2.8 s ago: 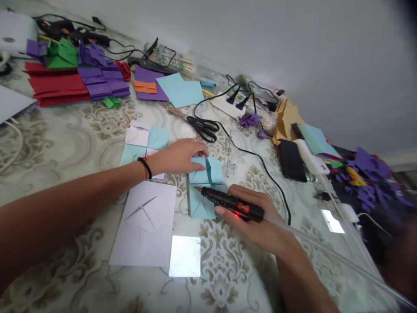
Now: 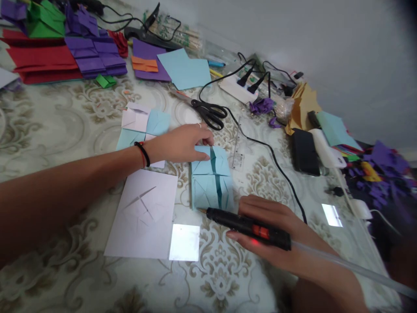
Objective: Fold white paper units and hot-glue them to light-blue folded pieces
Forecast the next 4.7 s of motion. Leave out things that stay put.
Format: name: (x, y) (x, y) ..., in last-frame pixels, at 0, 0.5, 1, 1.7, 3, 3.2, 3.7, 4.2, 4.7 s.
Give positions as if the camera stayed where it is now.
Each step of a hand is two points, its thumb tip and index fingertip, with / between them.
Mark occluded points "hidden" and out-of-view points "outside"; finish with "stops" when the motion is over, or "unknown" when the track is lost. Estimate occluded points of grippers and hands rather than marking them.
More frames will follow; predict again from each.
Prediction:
black hot glue gun: (249, 228) (264, 224) (267, 224) (269, 222) (280, 223) (282, 223) (266, 223) (267, 223) (271, 223)
left hand: (207, 158)/(210, 150) (207, 158)/(211, 149) (208, 158)/(210, 149) (207, 157)/(210, 146) outside (341, 171)/(324, 173) (213, 155)/(216, 143) (209, 156)/(214, 145) (210, 156)/(214, 145)
right hand: (229, 229)/(240, 236) (242, 230)/(251, 228) (238, 227)/(260, 232) (242, 228)/(265, 235) unknown

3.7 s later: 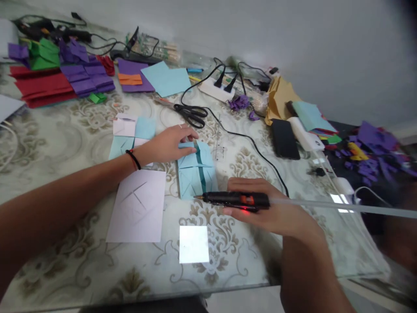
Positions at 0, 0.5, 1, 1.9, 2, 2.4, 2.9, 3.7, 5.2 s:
black hot glue gun: (237, 200) (238, 200) (242, 200) (245, 190) (245, 188) (230, 182) (214, 180) (231, 191) (223, 201)
right hand: (219, 207)/(243, 211) (219, 205)/(242, 209) (223, 205)/(248, 209) (224, 195)/(236, 194) (224, 194)/(238, 197) (210, 189)/(230, 192) (199, 185)/(218, 192) (212, 197)/(230, 202) (206, 205)/(224, 209)

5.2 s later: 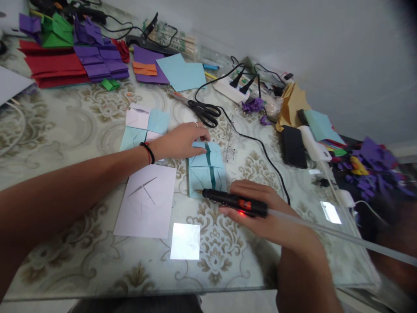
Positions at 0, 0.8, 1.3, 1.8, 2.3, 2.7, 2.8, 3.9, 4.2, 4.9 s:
black hot glue gun: (236, 203) (244, 187) (248, 189) (253, 200) (255, 203) (254, 199) (254, 199) (294, 200) (281, 176) (280, 155)
left hand: (204, 151)/(208, 143) (204, 151)/(208, 143) (204, 151)/(207, 143) (204, 151)/(207, 143) (204, 151)/(207, 143) (204, 151)/(207, 143) (204, 151)/(207, 143) (203, 150)/(206, 143) (211, 122)/(220, 114) (133, 205)/(168, 178)
right hand: (219, 205)/(236, 211) (226, 188)/(239, 196) (226, 190)/(241, 198) (231, 202)/(247, 207) (234, 206)/(254, 213) (233, 203)/(249, 208) (233, 202)/(248, 208) (262, 204)/(262, 206) (269, 185)/(252, 188) (283, 148)/(265, 169)

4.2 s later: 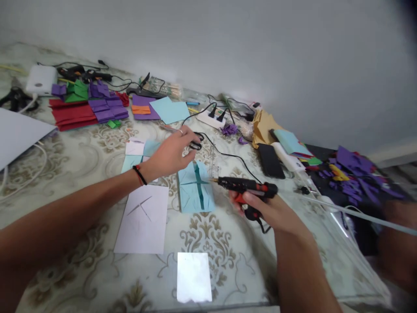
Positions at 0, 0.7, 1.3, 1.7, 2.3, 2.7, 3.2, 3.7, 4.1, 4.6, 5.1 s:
black hot glue gun: (248, 188) (250, 169) (258, 188) stops
white folded paper unit: (140, 210) (140, 210) (145, 199) (182, 180) (217, 176) (214, 173) (199, 188) (191, 189) (191, 192) (189, 193) (190, 197)
left hand: (193, 149)/(199, 143) (133, 222)/(163, 196) (145, 204)/(157, 191) (186, 180)/(187, 168) (216, 169)/(219, 159) (206, 159)/(208, 156) (190, 170)/(198, 170) (192, 171)/(196, 177) (192, 171)/(196, 177) (192, 170)/(196, 177) (193, 190)/(195, 178)
right hand: (241, 195)/(233, 200) (256, 164)/(247, 184) (271, 180)/(262, 187) (272, 168)/(257, 157) (212, 191)/(215, 179) (228, 179)/(221, 183) (207, 199)/(201, 199) (197, 203)/(193, 201) (197, 206)/(190, 204) (196, 210)/(189, 208) (194, 208)/(188, 211)

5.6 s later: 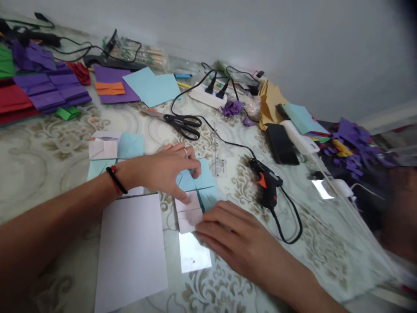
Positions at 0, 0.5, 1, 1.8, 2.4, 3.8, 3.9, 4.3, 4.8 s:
white folded paper unit: (189, 211) (191, 211) (198, 215) (200, 210) (197, 211) (196, 208) stops
left hand: (188, 202)/(193, 180) (187, 201)/(194, 180) (197, 202)/(210, 191) (178, 229)/(206, 214) (183, 228)/(200, 213) (176, 227)/(197, 214) (176, 229)/(195, 216) (178, 229)/(191, 219) (174, 232)/(192, 221)
right hand: (201, 231)/(197, 235) (204, 227)/(195, 222) (208, 226)/(197, 222) (217, 215)/(206, 213) (208, 226)/(201, 217) (206, 220)/(192, 205) stops

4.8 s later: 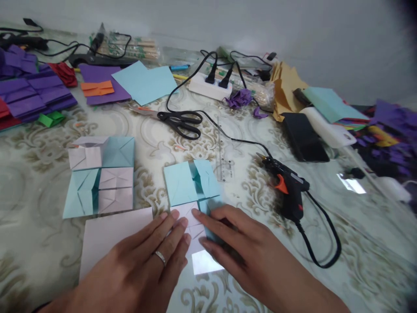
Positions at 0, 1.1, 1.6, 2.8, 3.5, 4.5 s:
white folded paper unit: (191, 227) (187, 253) (156, 279) (141, 305) outside (146, 296)
light-blue folded paper piece: (195, 196) (195, 196) (181, 182) (172, 229) (167, 250) (183, 227)
left hand: (167, 257)/(190, 241) (178, 254)/(181, 226) (138, 303)/(137, 236) (148, 288)/(155, 281) outside/(163, 301) outside/(165, 311)
right hand: (207, 240)/(191, 216) (212, 211)/(217, 173) (207, 278)/(209, 171) (162, 292)/(167, 244) outside/(149, 291) (164, 283)/(167, 258)

